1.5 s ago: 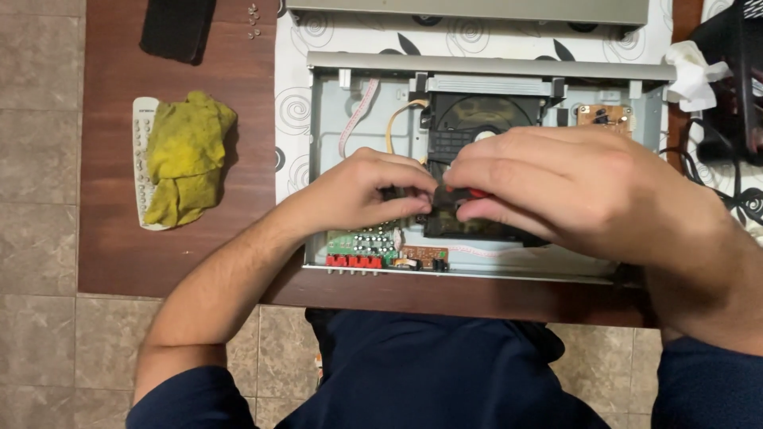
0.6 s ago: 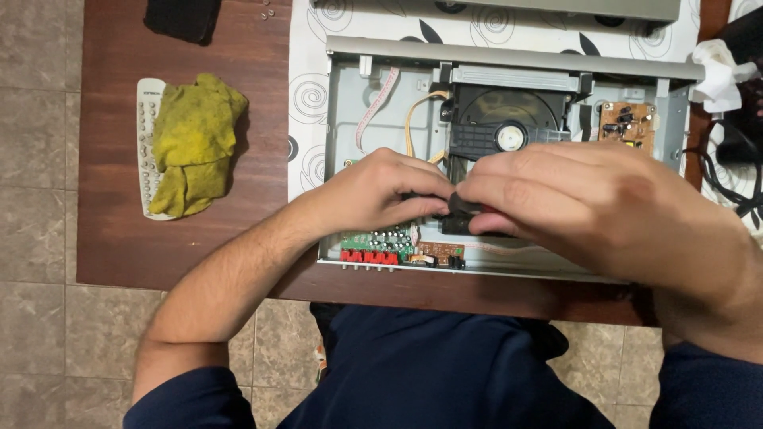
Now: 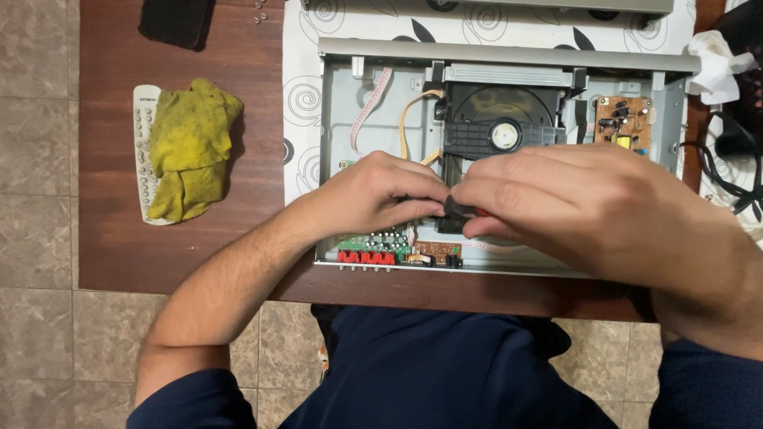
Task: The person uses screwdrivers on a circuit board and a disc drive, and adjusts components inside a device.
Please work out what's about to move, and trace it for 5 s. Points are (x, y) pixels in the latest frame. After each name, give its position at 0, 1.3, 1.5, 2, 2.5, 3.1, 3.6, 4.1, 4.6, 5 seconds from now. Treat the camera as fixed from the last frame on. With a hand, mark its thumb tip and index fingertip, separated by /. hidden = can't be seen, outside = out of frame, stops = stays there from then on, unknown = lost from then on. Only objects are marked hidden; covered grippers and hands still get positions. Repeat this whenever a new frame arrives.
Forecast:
red and black screwdriver: (460, 207) (472, 212) (460, 208) (453, 212) (445, 215) hidden hidden hidden (444, 219) (476, 201)
left hand: (444, 219)/(458, 206) (449, 225)/(443, 214) (450, 223)/(443, 212) (443, 222)/(465, 200) (444, 227)/(458, 218) (443, 222)/(457, 205) (442, 224)/(455, 212) (442, 224)/(455, 208) (440, 220)/(447, 204) (429, 215)/(423, 212)
right hand: (469, 236)/(459, 194) (488, 276)/(469, 174) (478, 243)/(468, 201) (524, 196)/(452, 192) (514, 258)/(444, 233) (536, 208)/(443, 213) (579, 197)/(448, 204) (521, 224)/(436, 213) (476, 249)/(446, 233) (510, 214)/(483, 217)

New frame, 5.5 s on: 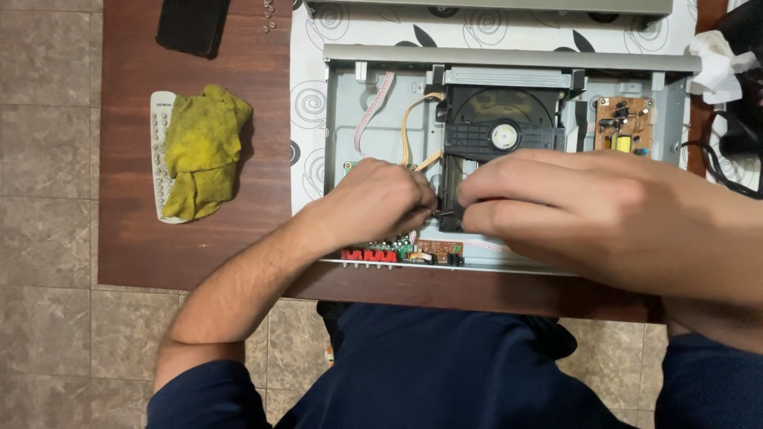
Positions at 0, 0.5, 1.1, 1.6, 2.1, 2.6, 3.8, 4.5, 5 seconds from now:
red and black screwdriver: (459, 210) (453, 209) (452, 208) (441, 206) (431, 205) (475, 199) (522, 199) (510, 205) (467, 211)
left hand: (431, 212)/(420, 218) (449, 218)/(458, 210) (446, 217)/(453, 210) (439, 224)/(444, 215) (450, 224)/(466, 178) (429, 214)/(419, 217) (430, 207)/(417, 220) (430, 214)/(421, 222) (437, 215)/(453, 190)
right hand: (515, 208)/(484, 226) (503, 219)/(463, 215) (485, 233)/(456, 210) (480, 242)/(436, 227) (476, 221)/(426, 218) (518, 220)/(483, 198) (549, 220)/(527, 196) (519, 228)/(500, 197) (475, 225)/(459, 196)

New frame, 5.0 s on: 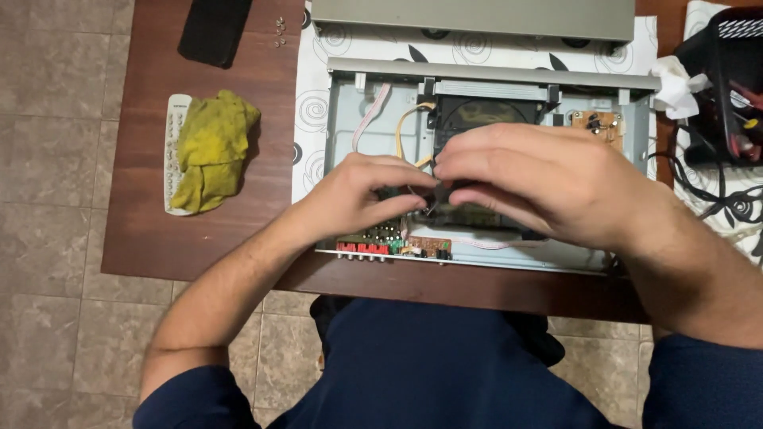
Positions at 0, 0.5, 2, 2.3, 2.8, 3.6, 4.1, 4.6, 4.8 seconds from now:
red and black screwdriver: (446, 189) (435, 189) (438, 195) (442, 197) (438, 205) (438, 202) (434, 185) (432, 194) (431, 198)
left hand: (424, 208)/(439, 186) (430, 206)/(435, 195) (414, 207)/(422, 207) (428, 205)/(416, 215) (422, 200)/(409, 216) (422, 201)/(408, 213) (410, 206)/(400, 214) (411, 209)/(408, 211) (418, 205)/(408, 211)
right hand: (453, 202)/(439, 175) (443, 195)/(430, 174) (463, 204)/(429, 180) (469, 208)/(433, 183) (464, 208)/(430, 185) (451, 209)/(421, 183) (448, 208)/(410, 192) (450, 210)/(414, 191) (455, 216)/(418, 188)

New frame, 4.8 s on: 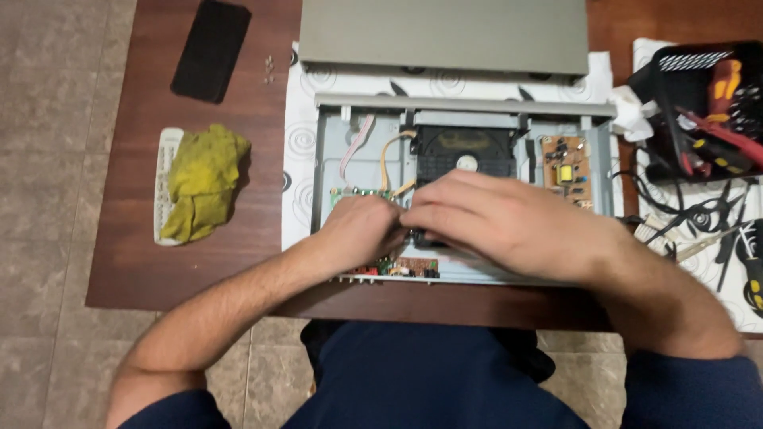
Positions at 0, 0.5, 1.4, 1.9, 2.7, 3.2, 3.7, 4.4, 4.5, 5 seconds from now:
left hand: (405, 227)/(396, 232) (402, 226)/(404, 232) (401, 227)/(396, 235) (400, 228)/(406, 231) (401, 231)/(403, 231) (401, 230)/(405, 231) (407, 237)/(412, 234) (401, 230)/(411, 232) (402, 230)/(411, 230) (423, 232)/(434, 221)
right hand: (441, 236)/(405, 211) (440, 232)/(409, 215) (443, 238)/(409, 216) (446, 233)/(412, 216) (438, 233)/(412, 215) (439, 234)/(413, 211) (442, 228)/(427, 207) (431, 230)/(410, 204) (431, 226)/(407, 200) (441, 222)/(403, 203)

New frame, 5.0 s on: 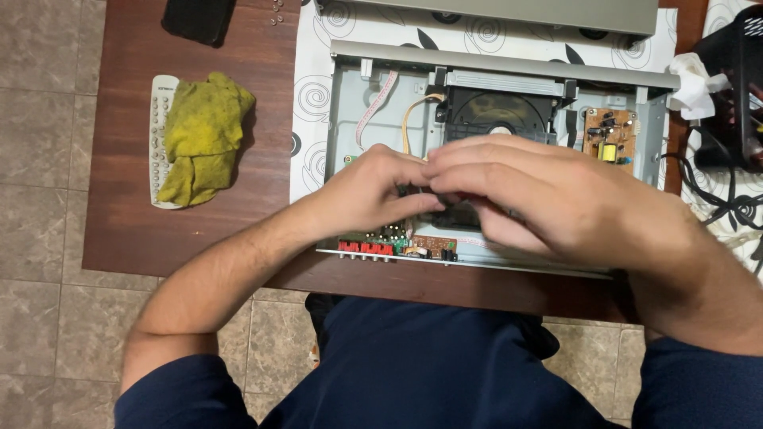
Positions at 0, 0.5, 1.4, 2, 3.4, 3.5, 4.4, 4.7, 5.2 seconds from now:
red and black screwdriver: (446, 194) (454, 188) (494, 177) (546, 167) outside outside (679, 78) (601, 109) (606, 96)
left hand: (446, 211)/(458, 199) (433, 203)/(430, 193) (444, 204)/(433, 201) (462, 200)/(464, 178) (620, 110)/(627, 123) (620, 109)/(628, 126) (555, 139)/(569, 108) (589, 120)/(592, 105) (574, 124)/(588, 109)
right hand: (474, 206)/(434, 183) (469, 203)/(441, 169) (516, 182)/(511, 146) (566, 177)/(588, 144) outside outside (671, 110)/(690, 57) (583, 142)/(588, 91) (580, 130)/(598, 75)

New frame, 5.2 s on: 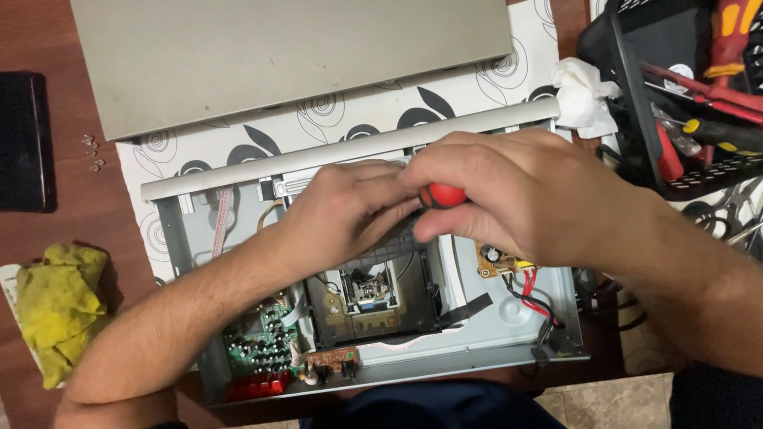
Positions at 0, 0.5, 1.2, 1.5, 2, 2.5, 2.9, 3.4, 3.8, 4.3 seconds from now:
red and black screwdriver: (434, 197) (436, 205) (443, 244) hidden hidden hidden hidden hidden hidden (352, 228)
left hand: (427, 215)/(439, 192) (425, 217)/(432, 200) (432, 253)/(461, 225) (429, 236)/(415, 228) (407, 246)/(401, 209) (393, 207)/(368, 220) (387, 200)/(388, 202) (410, 229)/(426, 178) (376, 215)/(391, 219) (371, 271)/(369, 208)
right hand: (419, 240)/(411, 179) (416, 244)/(415, 185) (395, 286)/(451, 202) (431, 228)/(462, 241) (384, 239)/(406, 168) (432, 214)/(410, 194) (456, 245)/(412, 250) (418, 262)/(392, 223) (452, 283)/(400, 252) (437, 250)/(424, 218)

